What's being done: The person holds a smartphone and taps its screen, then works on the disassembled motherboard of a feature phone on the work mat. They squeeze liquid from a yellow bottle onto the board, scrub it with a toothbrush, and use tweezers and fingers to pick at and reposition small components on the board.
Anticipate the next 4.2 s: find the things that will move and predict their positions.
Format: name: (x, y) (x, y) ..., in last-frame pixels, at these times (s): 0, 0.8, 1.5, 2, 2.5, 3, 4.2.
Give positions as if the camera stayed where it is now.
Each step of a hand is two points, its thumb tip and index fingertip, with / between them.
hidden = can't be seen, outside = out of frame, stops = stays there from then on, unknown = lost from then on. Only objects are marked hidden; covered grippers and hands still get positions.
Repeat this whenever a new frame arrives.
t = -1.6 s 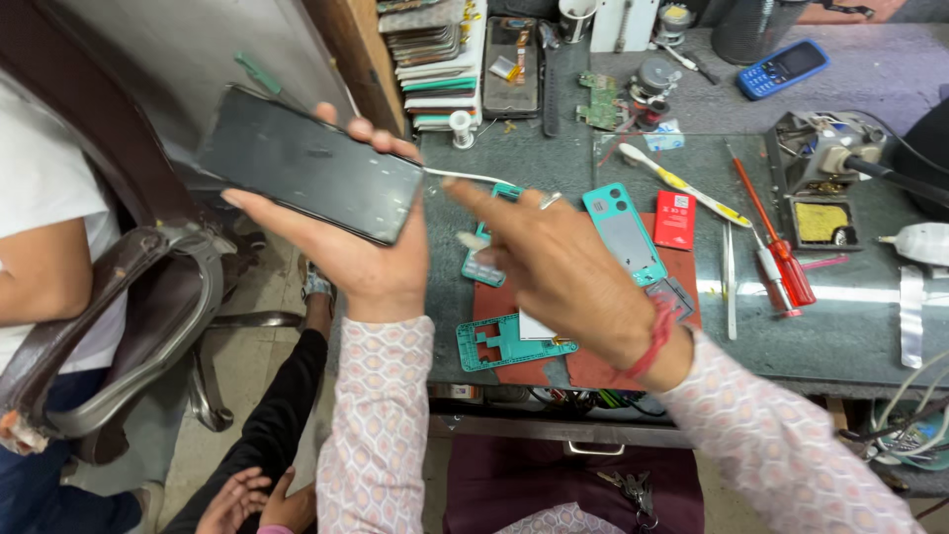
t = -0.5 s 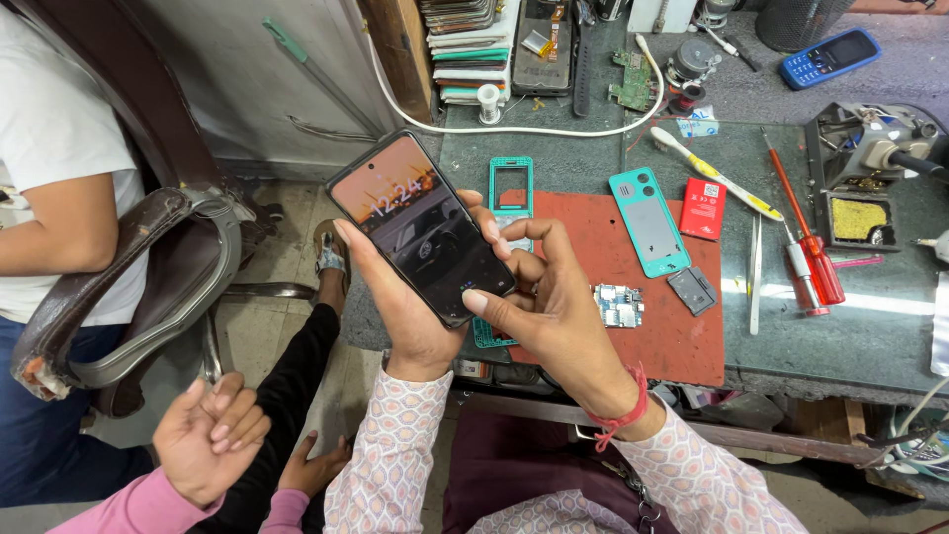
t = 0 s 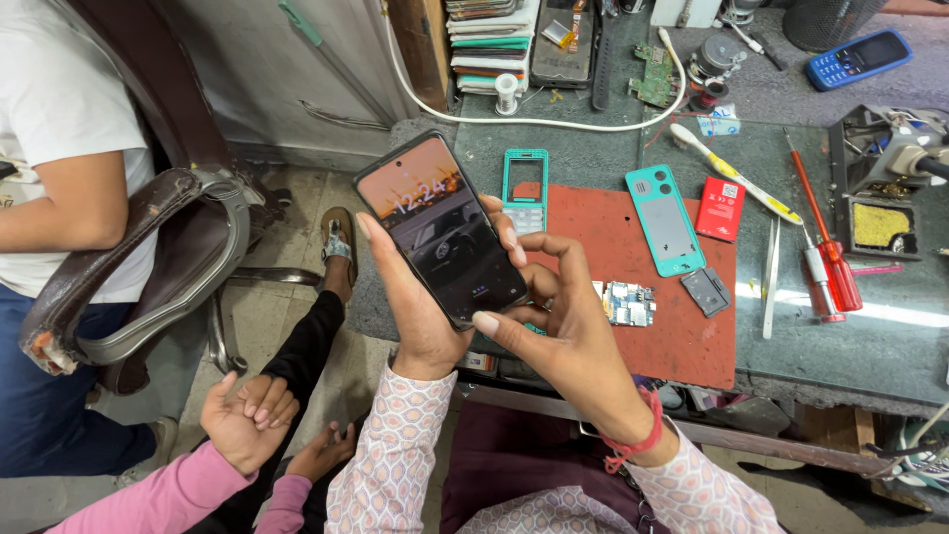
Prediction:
black smartphone: (440, 230) (486, 266) (484, 257) (482, 253) (478, 251) (422, 250) hidden
wooden drawer: (712, 439) (712, 439) (712, 439) (712, 439) (712, 439) (712, 439) (619, 484)
left hand: (354, 218)/(487, 208) (408, 233)/(515, 227) (403, 227)/(526, 235) (400, 223)/(535, 240) (396, 221)/(524, 234) (339, 229)/(465, 235) (294, 356)/(356, 306)
right hand: (485, 319)/(517, 247) (523, 269)/(542, 188) (547, 346)/(538, 289) (563, 361)/(545, 322) (522, 364)/(504, 330) (568, 411)/(559, 382) (621, 510)/(652, 493)

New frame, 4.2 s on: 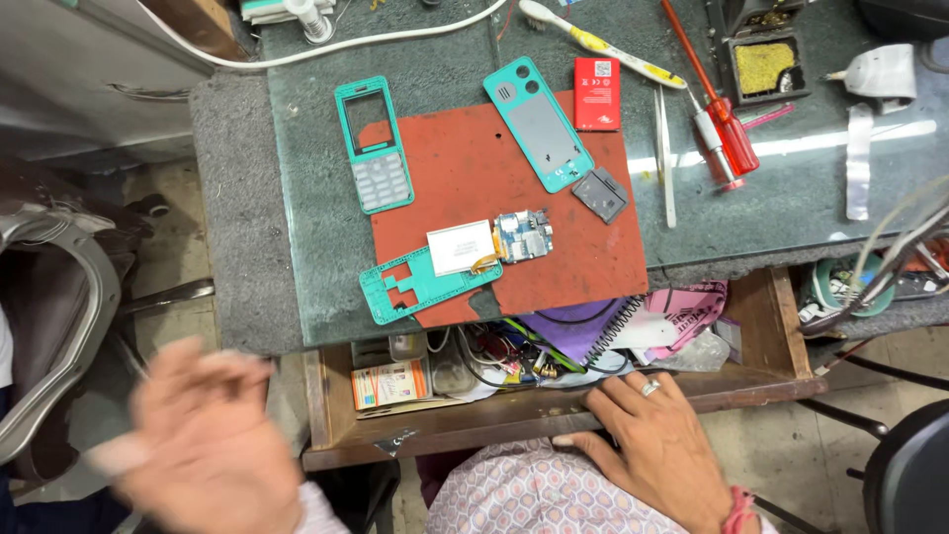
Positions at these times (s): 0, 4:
wooden drawer: (564, 415) (543, 411)
phone motherboard with display: (494, 242) (513, 230)
left hand: (100, 454)/(179, 355) (545, 262)/(521, 197)
right hand: (572, 438)/(597, 412) (879, 316)/(931, 271)

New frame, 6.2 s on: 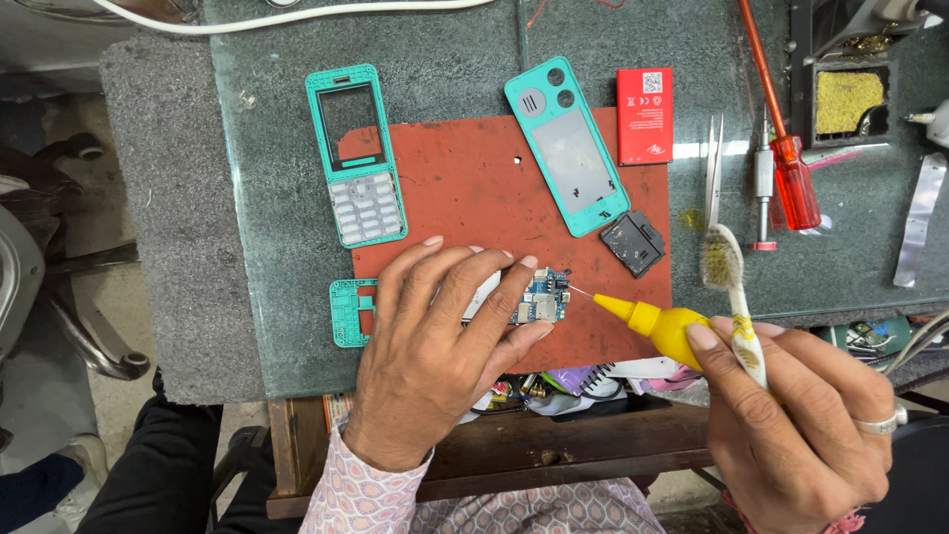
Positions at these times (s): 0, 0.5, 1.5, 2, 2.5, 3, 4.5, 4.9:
yellow squeeze bottle: (679, 334) (675, 359) (667, 343) (692, 340) (611, 386) (435, 52) (439, 65) (439, 65)
white and yellow toothbrush: (743, 329) (734, 357) (729, 334) (773, 314) (683, 326) (699, 358) (573, 324) (577, 329)
phone motherboard with display: (528, 295) (528, 297) (527, 297) (529, 300) (503, 300) (503, 300) (521, 300) (520, 301)
teal phone inner frame: (353, 311) (353, 311) (353, 311) (353, 311) (353, 311) (353, 311) (355, 349) (356, 351)
left hand: (547, 330)/(528, 264) (545, 329)/(526, 262) (543, 333)/(524, 256) (548, 342)/(520, 277) (625, 441)/(595, 358) (457, 75)/(421, 8) (540, 336)/(522, 271) (533, 334)/(520, 277)
right hand: (732, 359)/(701, 329) (722, 387)/(699, 357) (710, 352)/(692, 336) (715, 355)/(727, 334) (600, 408)/(642, 350) (692, 399)/(731, 336) (595, 393)/(584, 330) (597, 393)/(584, 324)

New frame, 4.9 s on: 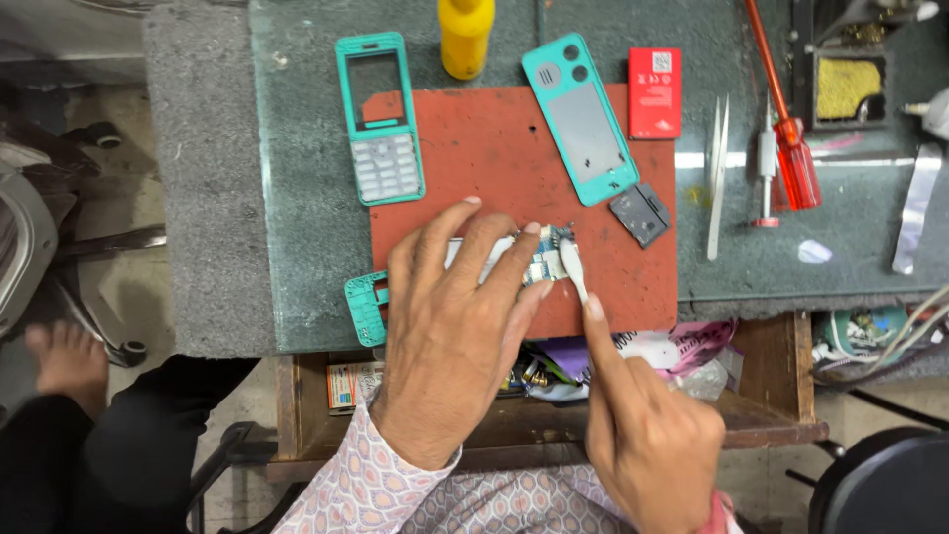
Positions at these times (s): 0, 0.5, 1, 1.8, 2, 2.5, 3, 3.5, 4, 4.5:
white and yellow toothbrush: (584, 295) (578, 267) (590, 308) (580, 277) (610, 293) (575, 293) (568, 252) (587, 285) (574, 252) (587, 292)
right hand: (602, 362)/(592, 287) (598, 356)/(592, 284) (607, 362)/(593, 291) (603, 352)/(592, 291) (654, 343)/(617, 279) (598, 363)/(585, 290) (583, 324)/(582, 253) (605, 336)/(597, 272) (599, 325)/(598, 264) (601, 342)/(594, 280)

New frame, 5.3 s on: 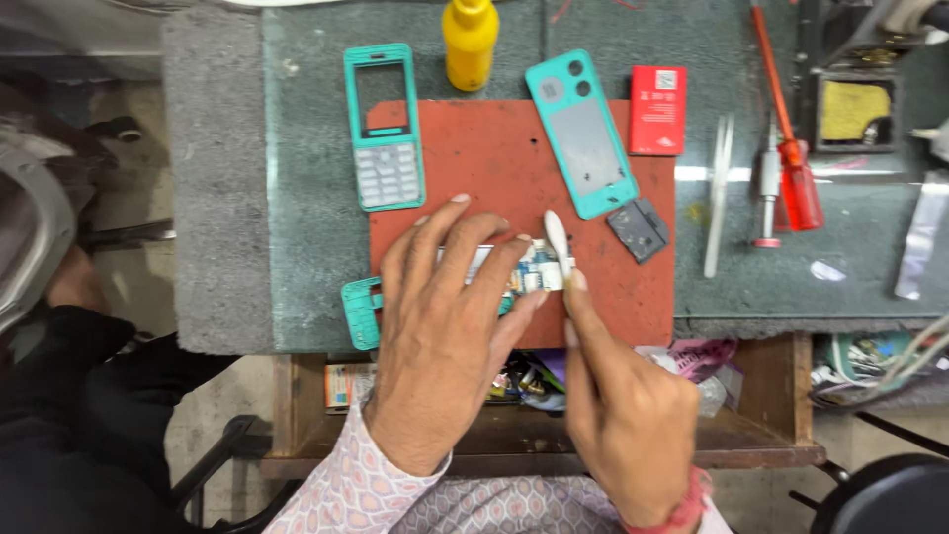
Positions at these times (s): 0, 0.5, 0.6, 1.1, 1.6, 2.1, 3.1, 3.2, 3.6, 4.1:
white and yellow toothbrush: (568, 273) (578, 308) (572, 277) (578, 307) (571, 277) (586, 325) (597, 324) (588, 322) (562, 297) (574, 321)
left hand: (537, 297)/(523, 239) (538, 303)/(524, 242) (538, 301)/(520, 241) (541, 304)/(524, 244) (536, 301)/(523, 244) (539, 303)/(526, 247) (528, 310)/(523, 240) (527, 305)/(524, 239) (525, 304)/(509, 235) (529, 304)/(502, 229)
right hand: (581, 354)/(584, 289) (588, 366)/(586, 295) (586, 357)/(587, 290) (589, 368)/(587, 298) (587, 369)/(584, 297) (597, 387)/(594, 316) (624, 367)/(625, 320) (611, 368)/(607, 321) (593, 362)/(580, 308) (595, 367)/(579, 309)

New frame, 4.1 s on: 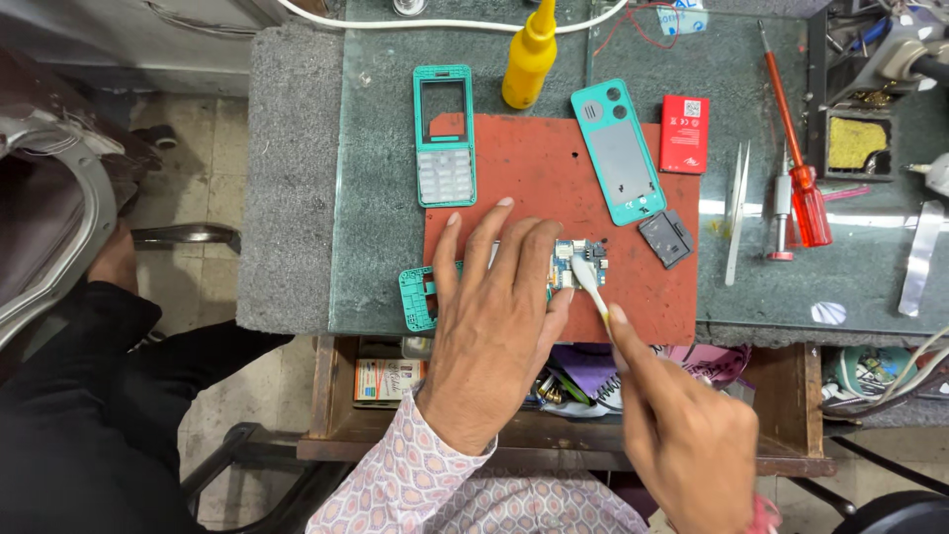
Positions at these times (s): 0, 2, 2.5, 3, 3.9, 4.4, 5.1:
white and yellow toothbrush: (607, 316) hidden (628, 287) (644, 296) (590, 280) (589, 279) (833, 196)
left hand: (568, 295)/(551, 224) (580, 286)/(575, 219) (569, 292)/(565, 203) (567, 292)/(563, 211) (574, 289)/(569, 222) stops

